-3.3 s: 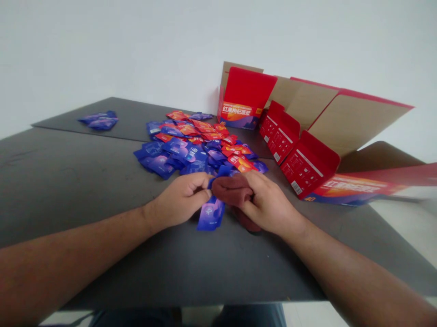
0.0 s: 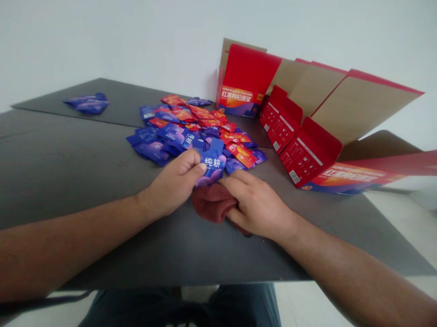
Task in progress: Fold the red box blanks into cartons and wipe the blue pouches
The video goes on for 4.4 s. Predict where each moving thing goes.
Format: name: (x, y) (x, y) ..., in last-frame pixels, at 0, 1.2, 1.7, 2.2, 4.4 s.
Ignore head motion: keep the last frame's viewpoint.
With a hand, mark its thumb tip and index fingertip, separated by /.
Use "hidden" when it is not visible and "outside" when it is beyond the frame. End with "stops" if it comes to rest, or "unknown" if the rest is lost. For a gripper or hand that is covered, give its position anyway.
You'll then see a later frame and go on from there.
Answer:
blue pouch: hidden (212, 189) (212, 171) (213, 174) hidden
dark red cloth: (214, 203) (233, 176) (221, 190) (219, 195) (248, 178)
right hand: (228, 199)/(221, 192) (240, 183)/(234, 174) (228, 199)/(224, 192) (234, 195)/(227, 188) (243, 168)/(236, 165)

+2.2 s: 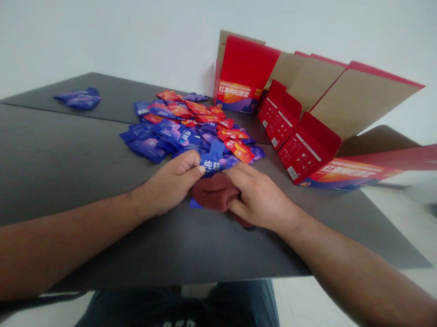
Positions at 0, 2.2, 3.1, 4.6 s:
blue pouch: (210, 171) hidden (207, 186) (206, 190)
dark red cloth: (216, 193) (244, 175) (230, 173) (228, 175)
right hand: (231, 192)/(224, 186) (239, 164)/(233, 161) (238, 181)/(233, 177) (240, 180)/(232, 173)

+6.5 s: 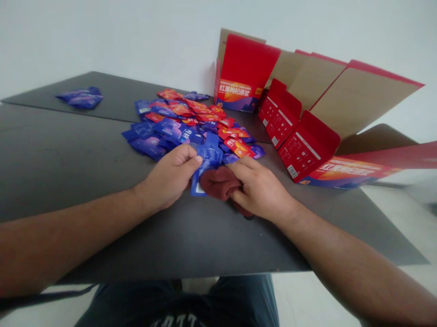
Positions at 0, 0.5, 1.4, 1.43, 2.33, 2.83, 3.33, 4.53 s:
blue pouch: (208, 166) (205, 165) (204, 164) (204, 164) (208, 164) (207, 165) (206, 179) (208, 169)
dark red cloth: (221, 183) (214, 199) (214, 198) (216, 195) (206, 197) (203, 199) (230, 166) (213, 191)
right hand: (228, 191)/(219, 183) (229, 194)/(217, 186) (230, 193)/(218, 186) (230, 191)/(219, 184) (217, 194)/(211, 186) (216, 196)/(209, 187) (235, 177)/(228, 168) (222, 195)/(217, 188)

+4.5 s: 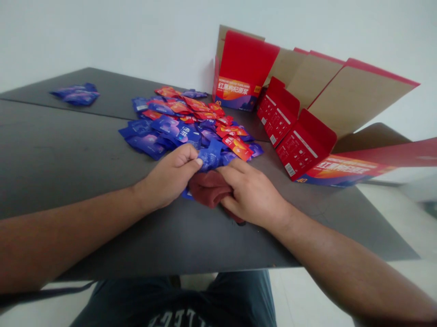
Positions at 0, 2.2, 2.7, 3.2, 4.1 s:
blue pouch: (206, 166) (200, 180) (207, 167) (206, 164) (205, 179)
dark red cloth: (210, 188) (218, 180) (201, 203) (206, 193) (232, 160)
right hand: (220, 192)/(214, 185) (225, 187)/(221, 182) (216, 198)/(208, 190) (217, 196)/(210, 189) (235, 171)/(227, 162)

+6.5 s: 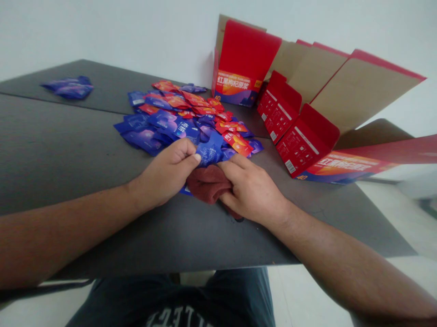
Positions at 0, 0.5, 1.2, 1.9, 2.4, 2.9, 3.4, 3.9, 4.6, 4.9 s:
blue pouch: (206, 160) (205, 162) (203, 177) (204, 164) (205, 160) (205, 161) (200, 176) (202, 179) (205, 158) (206, 160)
dark red cloth: (209, 183) (200, 200) (233, 156) (214, 183) (208, 185) (198, 200) (224, 162) (228, 158) (213, 178) (206, 189)
left hand: (201, 157)/(193, 163) (199, 155)/(191, 162) (205, 165)/(196, 170) (201, 161)/(194, 168) (199, 156)/(192, 163) (197, 155)/(191, 162) (200, 160)/(192, 165) (205, 166)/(196, 170) (199, 157)/(193, 164) (200, 157)/(193, 164)
right hand: (218, 189)/(215, 183) (213, 198)/(204, 189) (237, 165)/(231, 155) (227, 184)/(224, 180) (216, 191)/(212, 183) (212, 195)/(207, 187) (230, 173)/(226, 168) (235, 168)/(231, 161) (220, 187)/(218, 180) (213, 193)/(211, 185)

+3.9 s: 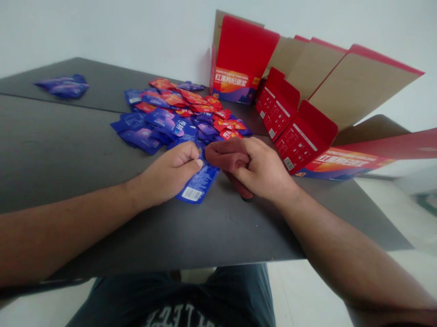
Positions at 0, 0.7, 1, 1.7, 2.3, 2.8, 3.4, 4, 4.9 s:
blue pouch: (201, 177) (204, 156) (205, 158) (203, 155) (202, 155) (202, 156) (203, 158) (203, 156) (203, 154)
dark red cloth: (227, 156) (212, 176) (205, 187) (202, 189) (203, 186) (197, 195) (208, 180) (202, 183) (203, 183)
left hand: (204, 164)/(195, 168) (198, 155)/(192, 162) (199, 155)/(192, 162) (197, 152)/(190, 158) (197, 151)/(189, 157) (196, 151)/(189, 157) (200, 155)/(192, 159) (199, 154)/(192, 156) (198, 152)/(190, 155)
right hand: (234, 166)/(230, 158) (220, 185)/(217, 178) (213, 191)/(210, 183) (212, 190)/(209, 182) (213, 190)/(211, 182) (212, 192)/(207, 184) (221, 183)/(218, 177) (212, 187)/(210, 179) (212, 187)/(210, 180)

